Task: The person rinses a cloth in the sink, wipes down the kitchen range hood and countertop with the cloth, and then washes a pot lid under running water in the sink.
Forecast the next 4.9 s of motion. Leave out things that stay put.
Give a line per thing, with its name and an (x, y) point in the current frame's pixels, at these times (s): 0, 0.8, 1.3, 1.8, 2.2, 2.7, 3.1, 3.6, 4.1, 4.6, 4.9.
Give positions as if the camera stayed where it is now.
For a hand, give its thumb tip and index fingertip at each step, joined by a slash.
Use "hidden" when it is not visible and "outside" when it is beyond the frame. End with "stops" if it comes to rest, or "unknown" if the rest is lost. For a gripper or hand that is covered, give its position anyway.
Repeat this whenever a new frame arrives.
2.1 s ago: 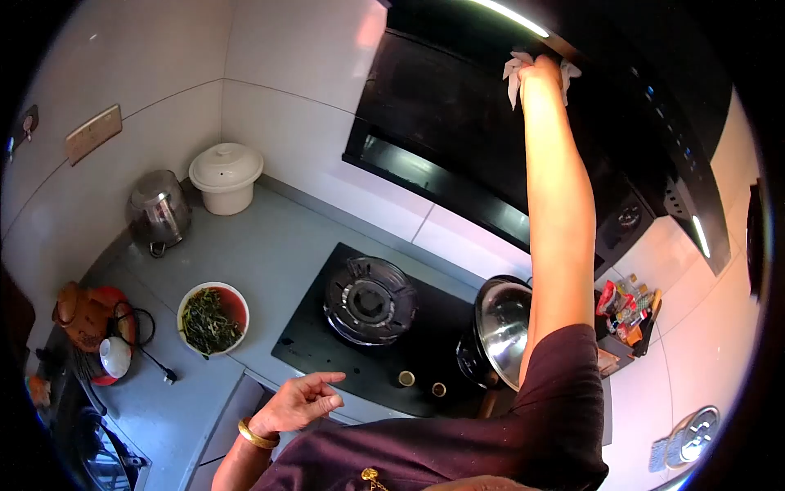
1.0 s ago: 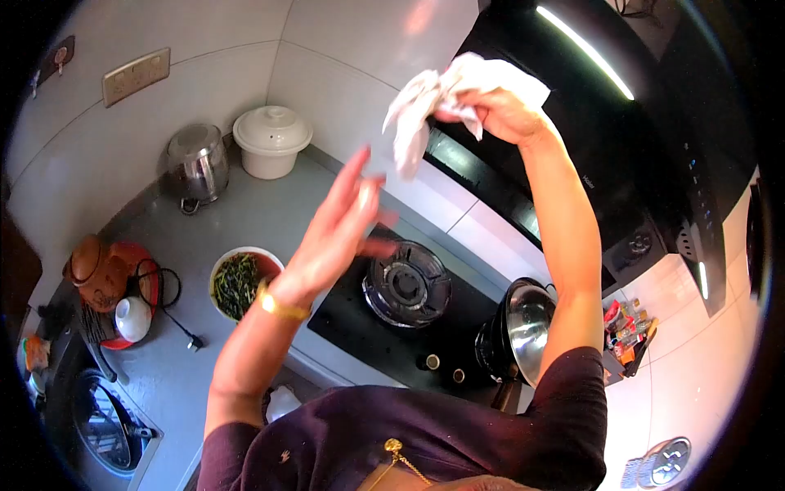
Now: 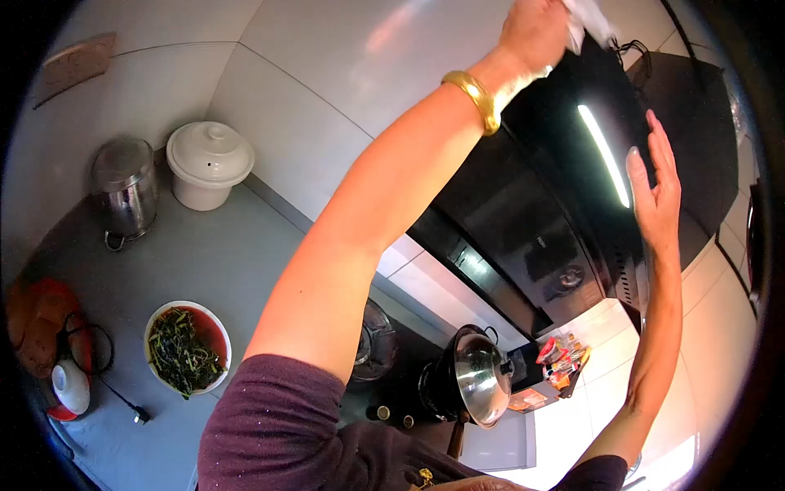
white cloth: (585, 21) (459, 80) (371, 168) (428, 103) (500, 184) (439, 174) (460, 141) (556, 247) (450, 122) (431, 203) (452, 246)
left hand: (573, 5)/(587, 17) (457, 76)/(457, 79) (374, 164)/(381, 163) (430, 107)/(423, 91) (512, 198)/(520, 185) (438, 180)/(453, 161) (479, 163)/(489, 133) (558, 259)/(563, 252) (457, 149)/(482, 119) (430, 221)/(450, 218) (446, 217)/(447, 207)
right hand: (636, 153)/(648, 122) (651, 166)/(654, 117) (652, 159)/(656, 120) (637, 144)/(641, 111) (600, 275)/(619, 236) (577, 375)/(602, 344) (570, 424)/(589, 409) (545, 450)/(562, 442) (547, 436)/(562, 426) (543, 417)/(559, 397) (491, 311)/(492, 293)

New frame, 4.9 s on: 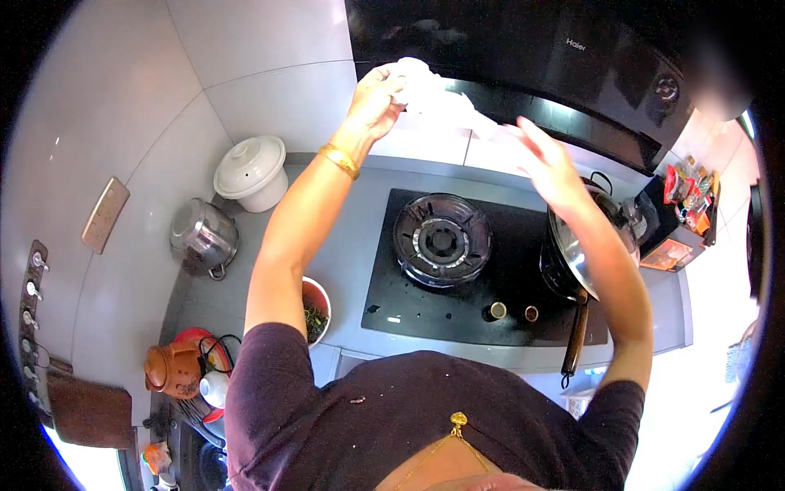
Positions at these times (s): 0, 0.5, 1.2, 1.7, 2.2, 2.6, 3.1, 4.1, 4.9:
white cloth: (439, 101) (369, 140) (429, 142) (662, 73) outside outside (456, 41) (532, 101) (489, 87)
left hand: (405, 78)/(404, 69) (327, 115)/(331, 117) (412, 112)/(401, 116) (411, 127)/(404, 134) (372, 189)/(368, 193) (349, 213)/(346, 216) (345, 212)/(344, 215) (377, 212)/(373, 216) (378, 206)/(376, 208)
right hand: (514, 148)/(516, 126) (425, 116)/(418, 125) (443, 115)/(428, 117) (669, 61)/(661, 52) outside outside (460, 67)/(451, 52) (530, 125)/(528, 112) (482, 115)/(488, 104)

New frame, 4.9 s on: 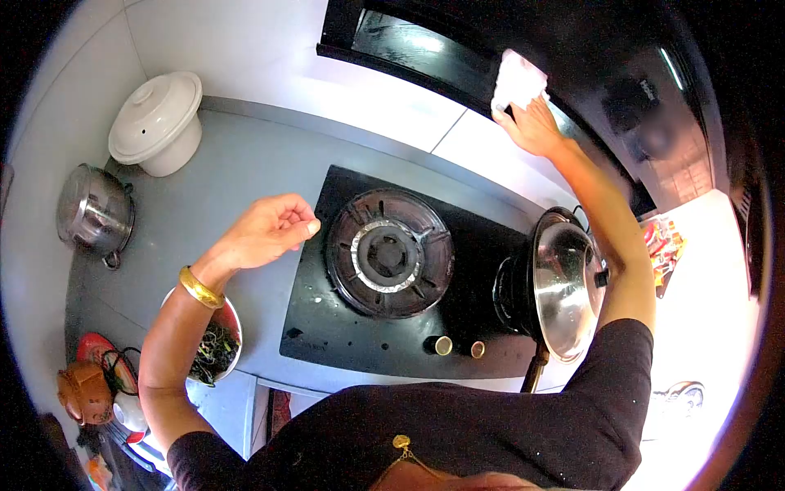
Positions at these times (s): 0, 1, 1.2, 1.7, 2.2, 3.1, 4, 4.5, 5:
white cloth: (519, 81) (389, 39) (440, 65) (574, 144) (614, 175) (416, 37) (356, 40) (321, 5) (498, 59)
left hand: (317, 227)/(314, 227) (338, 238)/(331, 239) (356, 235)/(346, 238) (398, 234)/(387, 233) (438, 233)/(426, 233) (356, 235)/(348, 234) (328, 249)/(320, 247) (316, 257)/(309, 255) (358, 253)/(348, 254)
right hand: (497, 114)/(505, 100) (400, 53)/(408, 52) (452, 80)/(460, 82) (584, 166)/(584, 168) (616, 179)/(617, 187) (424, 49)/(416, 45) (371, 49)/(359, 47) (334, 18)/(333, 16) (520, 70)/(521, 66)

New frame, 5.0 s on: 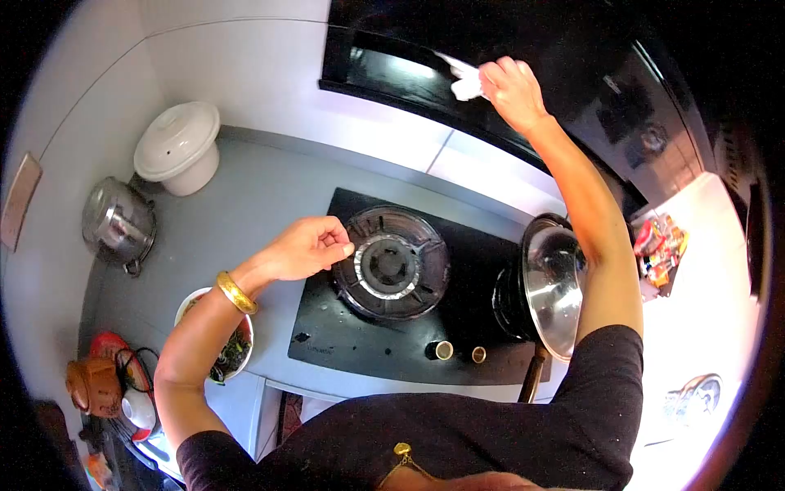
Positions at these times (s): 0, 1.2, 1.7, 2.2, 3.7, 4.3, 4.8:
white cloth: (466, 80) (583, 164) (611, 190) (551, 153) (629, 216) (605, 200) (530, 149)
left hand: (353, 249)/(345, 251) (400, 266)/(391, 266) (461, 288)/(450, 287) (468, 307)/(458, 305) (468, 268)/(459, 265) (438, 264)/(431, 263) (379, 269)/(371, 268)
right hand: (486, 87)/(487, 83) (570, 180)/(574, 163) (599, 197)/(596, 195) (556, 164)/(547, 155) (627, 225)/(627, 225) (594, 205)/(591, 204) (514, 160)/(511, 158)

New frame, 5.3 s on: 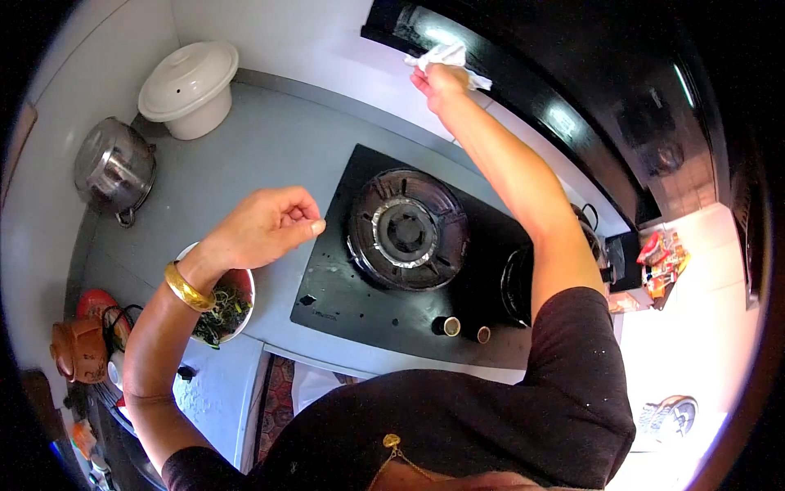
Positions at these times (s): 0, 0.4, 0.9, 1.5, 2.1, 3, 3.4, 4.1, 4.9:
white cloth: (446, 61) outside (448, 27) (619, 162) (568, 110) (635, 207) (666, 209) (595, 94) (570, 5)
left hand: (320, 228)/(313, 227) (293, 231)/(286, 232) (334, 237)/(326, 233) (392, 252)/(383, 251) (425, 236)/(415, 233) unknown
right hand: (425, 65)/(424, 60) (359, 5)/(356, 6) (456, 45)/(460, 48) (609, 173)/(611, 172) (578, 146)/(578, 142) (641, 218)/(638, 212) (660, 209)/(664, 209) (591, 102)/(592, 96) (598, 12)/(599, 2)

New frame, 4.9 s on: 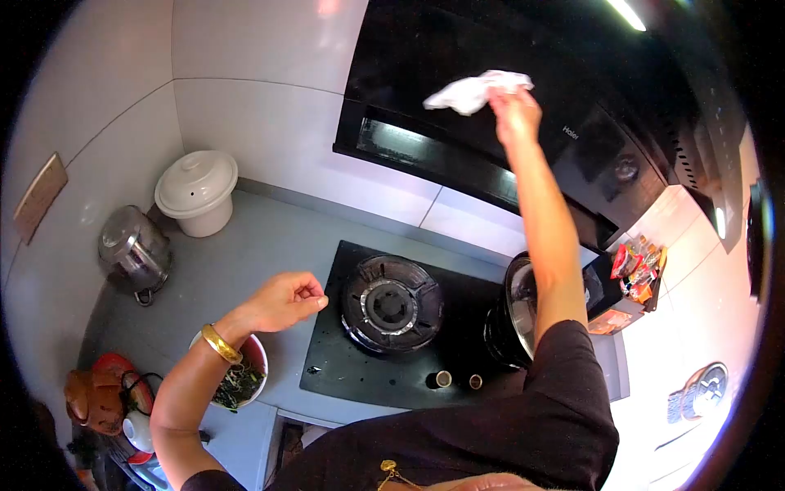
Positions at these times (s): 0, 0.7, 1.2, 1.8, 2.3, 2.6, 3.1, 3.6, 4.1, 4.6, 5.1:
white cloth: (476, 91) (488, 28) (365, 33) (448, 141) (511, 226) (518, 197) (491, 40) (535, 86) (602, 122) (652, 178) (569, 154)
left hand: (326, 301)/(319, 303) (319, 296)/(312, 296) (298, 292)/(293, 292) (355, 266)/(351, 265) (505, 212)/(498, 209) (536, 200)/(531, 199) (352, 227)/(348, 207) (374, 245)/(367, 236) (497, 290)/(479, 272) (499, 390)/(489, 369) (534, 406)/(520, 397)
right hand: (497, 88)/(498, 78) (450, 24)/(491, 23) (356, 49)/(360, 28) (462, 150)/(452, 143) (534, 225)/(523, 210) (508, 213)/(503, 202) (463, 60)/(471, 39) (515, 111)/(530, 90) (571, 127)/(586, 118) (634, 166)/(648, 169) (538, 176)/(552, 156)

